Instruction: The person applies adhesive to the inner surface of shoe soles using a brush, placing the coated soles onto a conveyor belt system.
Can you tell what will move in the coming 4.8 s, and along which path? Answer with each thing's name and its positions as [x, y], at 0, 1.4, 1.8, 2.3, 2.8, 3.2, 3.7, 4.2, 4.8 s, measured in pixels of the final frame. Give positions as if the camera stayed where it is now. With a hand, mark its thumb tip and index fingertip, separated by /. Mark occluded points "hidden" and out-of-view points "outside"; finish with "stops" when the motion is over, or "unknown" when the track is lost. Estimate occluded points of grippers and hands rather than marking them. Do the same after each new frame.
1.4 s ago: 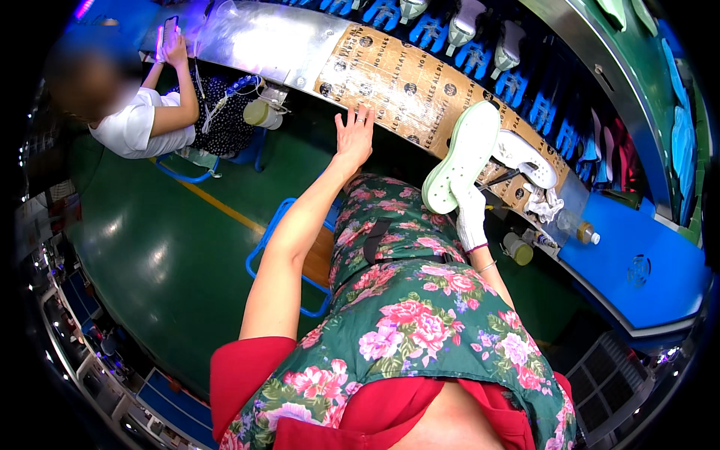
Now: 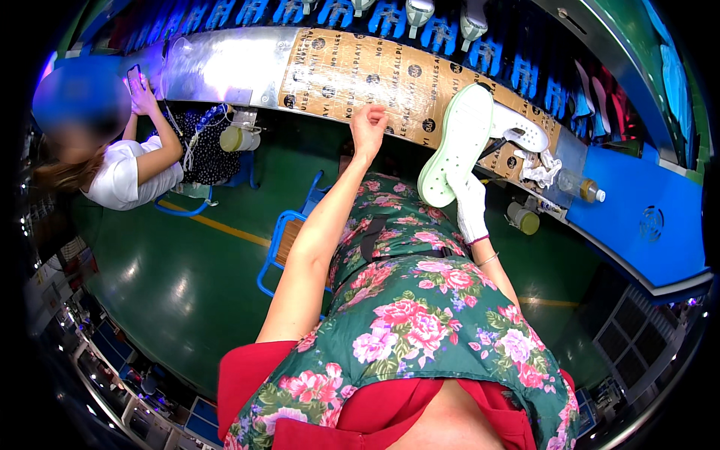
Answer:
left hand: [385, 117]/[384, 110] [385, 131]/[391, 111] [384, 133]/[392, 113] [386, 131]/[391, 111] [384, 133]/[390, 112] [384, 132]/[392, 110] [380, 137]/[390, 112] [374, 131]/[386, 105] [386, 107]/[386, 101]

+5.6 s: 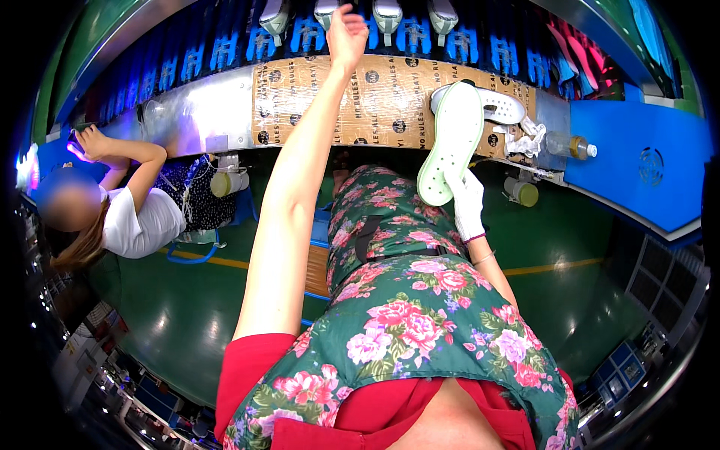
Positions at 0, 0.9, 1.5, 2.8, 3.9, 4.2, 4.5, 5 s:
pale green shoe sole: [453, 143] [442, 139] [441, 133] [429, 130] [439, 139] [436, 139] stops
left hand: [367, 29]/[350, 9] [379, 146]/[390, 122] [385, 146]/[388, 124] [393, 148]/[392, 133] [386, 141]/[387, 124] stops
right hand: [448, 174]/[447, 165] [441, 170]/[438, 161] [441, 164]/[439, 155] [432, 157]/[429, 149] [436, 168]/[434, 160] [434, 168]/[431, 160] stops

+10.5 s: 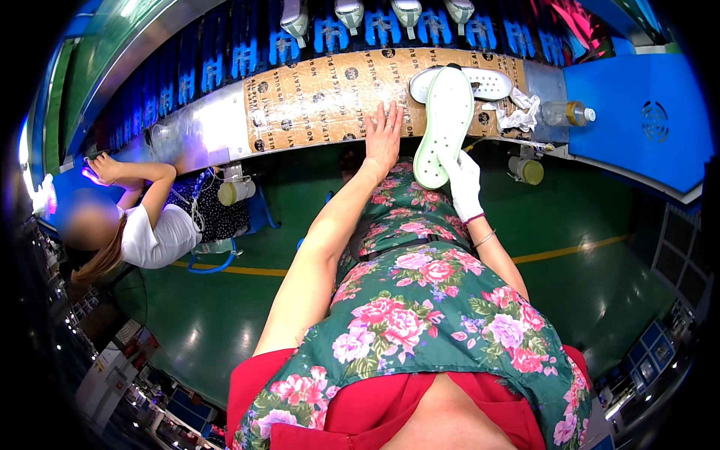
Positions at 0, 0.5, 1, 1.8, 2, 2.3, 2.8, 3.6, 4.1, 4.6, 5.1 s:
left hand: [390, 140]/[399, 107] [398, 132]/[408, 102] [403, 134]/[409, 109] [404, 145]/[409, 124] [404, 143]/[410, 124] [403, 141]/[410, 121] [406, 135]/[418, 114] [403, 141]/[409, 122] [405, 136]/[412, 114] stops

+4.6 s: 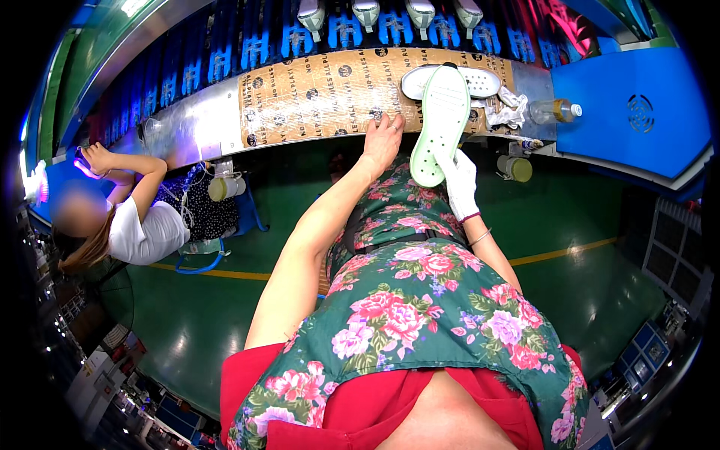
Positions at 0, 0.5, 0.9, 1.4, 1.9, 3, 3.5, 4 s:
pale green shoe sole: [441, 125] [437, 126] [445, 125] [449, 131] [453, 139] [446, 131] [443, 136] [435, 129]
left hand: [393, 136]/[402, 117] [394, 133]/[403, 113] [392, 134]/[403, 115] [396, 121]/[401, 113] [398, 114]/[398, 114] [392, 115]/[393, 111] [389, 109]/[391, 104] [353, 55]/[349, 54]
right hand: [438, 154]/[437, 149] [435, 154]/[434, 146] [442, 152]/[440, 147] [443, 158]/[443, 151] [446, 166]/[445, 160] [438, 159]/[441, 155] [436, 164]/[440, 158] [428, 157]/[431, 152]

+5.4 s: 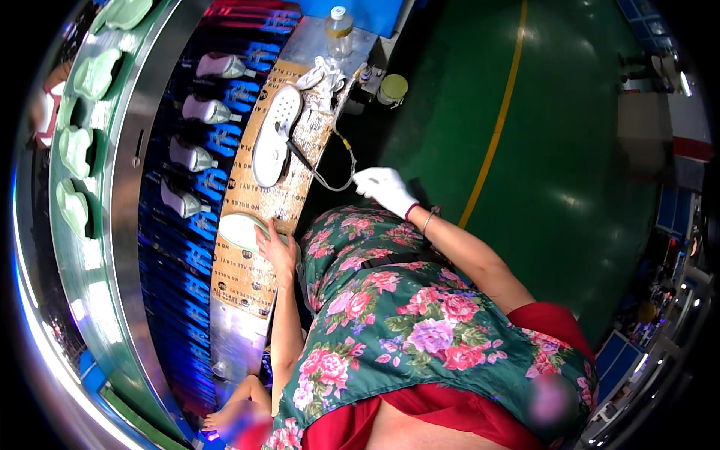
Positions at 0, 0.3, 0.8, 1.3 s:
pale green shoe sole: [252, 234] [252, 242] [249, 248] [256, 244]
left hand: [290, 236]/[270, 218] [290, 244]/[269, 227] [295, 247]/[268, 235] [303, 241]/[277, 231]
right hand: [360, 180]/[355, 175] [396, 117]/[405, 88] [400, 131]/[401, 96] [367, 167]/[361, 164]

